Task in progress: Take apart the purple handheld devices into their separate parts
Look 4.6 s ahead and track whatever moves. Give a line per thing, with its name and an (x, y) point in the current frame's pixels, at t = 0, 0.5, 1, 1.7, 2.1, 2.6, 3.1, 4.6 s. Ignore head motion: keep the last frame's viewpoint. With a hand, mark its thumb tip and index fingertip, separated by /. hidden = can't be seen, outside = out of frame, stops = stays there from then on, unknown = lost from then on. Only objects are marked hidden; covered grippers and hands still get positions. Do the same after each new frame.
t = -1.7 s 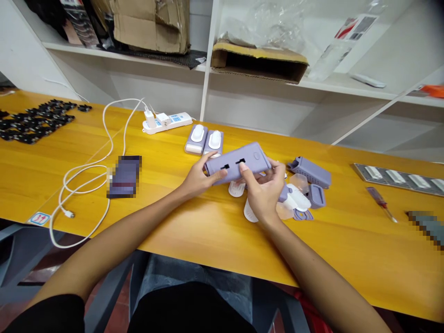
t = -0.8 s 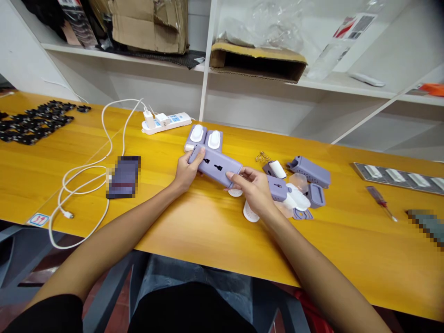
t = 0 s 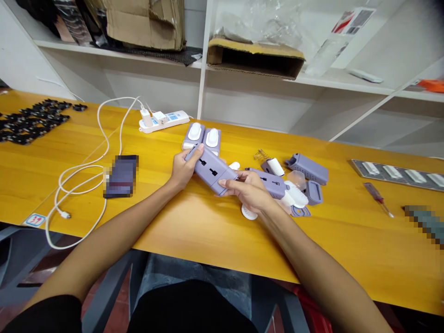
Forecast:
purple device body with two slots: (207, 166) (203, 163) (203, 161) (202, 160) (203, 160) (203, 161) (203, 161) (199, 149)
purple end cap with oval hole: (226, 181) (223, 177) (224, 175) (227, 178) (228, 178) (228, 177) (227, 177) (248, 164)
left hand: (207, 144)/(194, 163) (205, 141)/(191, 159) (203, 140)/(190, 159) (200, 137)/(189, 158) (200, 138)/(189, 158) (201, 139)/(188, 150) (201, 140)/(194, 146) (183, 129)/(184, 149)
right hand: (217, 184)/(221, 182) (217, 180)/(220, 178) (222, 178)/(227, 178) (224, 181)/(225, 180) (226, 181)/(224, 176) (227, 180)/(226, 175) (226, 180)/(227, 174) (245, 160)/(250, 162)

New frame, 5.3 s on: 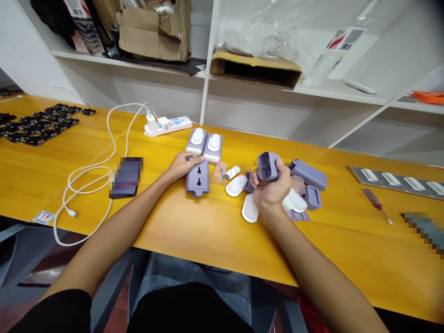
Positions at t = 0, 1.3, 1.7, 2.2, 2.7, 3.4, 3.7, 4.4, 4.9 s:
purple end cap with oval hole: (268, 167) (223, 185) (224, 180) (223, 176) (225, 173) (220, 173) (218, 174) (212, 171) (208, 177)
small flat purple insert plate: hidden (265, 177) (265, 165) (283, 173) (286, 175) (277, 179) (264, 185) (260, 163) (240, 182)
metal coil spring: hidden hidden (242, 173) (252, 174) (252, 175) (244, 175) (238, 178) (235, 172) (233, 175)
left hand: (207, 158)/(198, 164) (229, 193)/(241, 171) (231, 194)/(237, 161) (234, 196)/(233, 160) (233, 191)/(232, 153) (226, 184)/(233, 157) (230, 191)/(230, 156) (227, 183)/(222, 157) (218, 178)/(224, 168)
right hand: (279, 157)/(271, 171) (214, 189)/(218, 182) (218, 184)/(224, 177) (229, 175)/(233, 175) (235, 170)/(237, 171) (227, 174)/(228, 171) (223, 178)/(224, 173) (233, 172)/(232, 167) (240, 164)/(240, 164)

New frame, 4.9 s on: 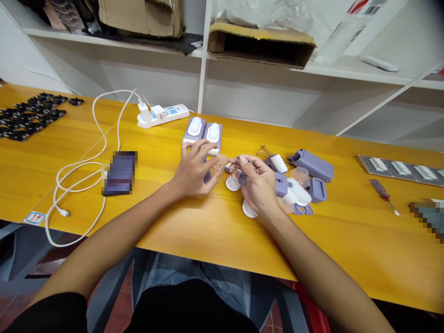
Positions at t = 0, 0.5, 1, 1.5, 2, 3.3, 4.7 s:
purple end cap with oval hole: (206, 172) (191, 158) (190, 159) (188, 159) (185, 165) (181, 170) (181, 169)
small flat purple insert plate: (241, 177) (231, 180) (231, 180) (231, 175) (229, 172) (223, 168) (224, 172)
metal coil spring: (232, 169) (229, 173) (227, 176) (226, 174) (225, 170) (219, 169) (223, 171)
left hand: (217, 173)/(223, 161) (226, 175)/(222, 171) (231, 183)/(230, 172) (227, 181)/(228, 170) (226, 178)/(227, 171) (220, 164)/(215, 174) (217, 160)/(207, 175)
right hand: (240, 158)/(240, 158) (237, 169)/(230, 167) (234, 167)/(227, 180) (233, 167)/(228, 169) (231, 169)/(226, 167) (219, 180)/(223, 157) (221, 179)/(226, 163)

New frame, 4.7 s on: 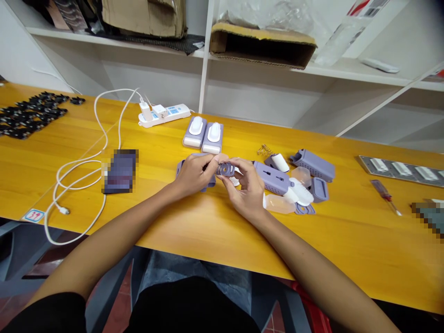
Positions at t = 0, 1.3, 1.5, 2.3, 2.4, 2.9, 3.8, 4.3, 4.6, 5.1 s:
purple end cap with oval hole: (182, 167) (182, 160) (183, 155) (207, 162) (209, 161) (211, 163) (217, 161) (223, 168) (223, 171) (224, 175)
small flat purple insert plate: (225, 170) (224, 187) (224, 187) (224, 187) (224, 187) (224, 187) (224, 187) (224, 187) hidden hidden
metal coil spring: (225, 169) (226, 171) (226, 172) (245, 168) (238, 171) (230, 175) (235, 174) (236, 183) (238, 185) (241, 191)
left hand: (219, 158)/(208, 174) (225, 169)/(224, 167) (232, 185)/(231, 162) (213, 161)/(218, 155) (214, 161)/(219, 155) (218, 164)/(225, 159) (229, 172)/(224, 141) (226, 162)/(220, 174) (225, 164)/(228, 165) (233, 193)/(238, 154)
right hand: (223, 177)/(228, 161) (223, 180)/(222, 165) (226, 177)/(228, 166) (239, 172)/(246, 157) (232, 173)/(234, 161) (224, 174)/(221, 166) (228, 172)/(225, 166) (225, 175)/(223, 173) (224, 177)/(221, 177) (227, 183)/(227, 188)

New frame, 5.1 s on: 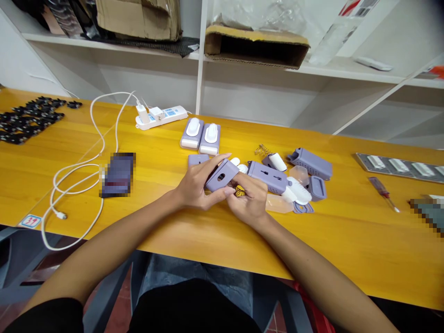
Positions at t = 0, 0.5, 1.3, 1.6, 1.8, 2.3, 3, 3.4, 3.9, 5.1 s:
metal coil spring: (239, 191) (238, 192) (235, 192) (230, 200) (233, 206) (234, 207) (232, 188) (231, 203) (234, 210) (237, 219)
left hand: (231, 193)/(235, 154) (230, 190)/(234, 157) (222, 178)/(234, 157) (223, 177)/(232, 157) (223, 177)/(232, 157) (223, 177)/(234, 158) (222, 173)/(226, 157) (224, 174)/(228, 158) (231, 187)/(236, 165) (225, 178)/(229, 170)
right hand: (225, 184)/(225, 189) (225, 185)/(228, 194) (224, 180)/(228, 196) (220, 177)/(224, 193) (217, 176)/(223, 191) (221, 176)/(223, 186) (216, 179)/(222, 189) (221, 174)/(221, 179) (216, 185)/(219, 185) (211, 181)/(218, 193)

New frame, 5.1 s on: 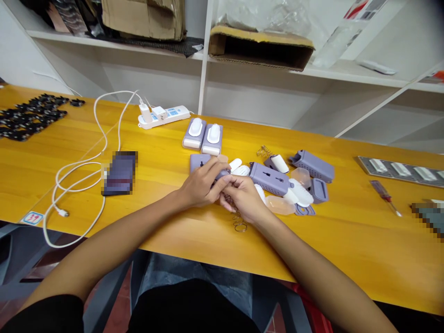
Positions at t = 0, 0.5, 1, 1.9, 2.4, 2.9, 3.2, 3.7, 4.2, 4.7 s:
left hand: (228, 178)/(231, 171) (228, 179)/(231, 175) (226, 179)/(232, 176) stops
right hand: (213, 181)/(220, 193) (215, 182)/(221, 198) (221, 187)/(227, 200) (221, 185)/(226, 192) (216, 186)/(220, 197) (219, 187)/(226, 201) (218, 190)/(225, 203) (217, 183)/(223, 196) (214, 180)/(221, 199) (213, 183)/(220, 200)

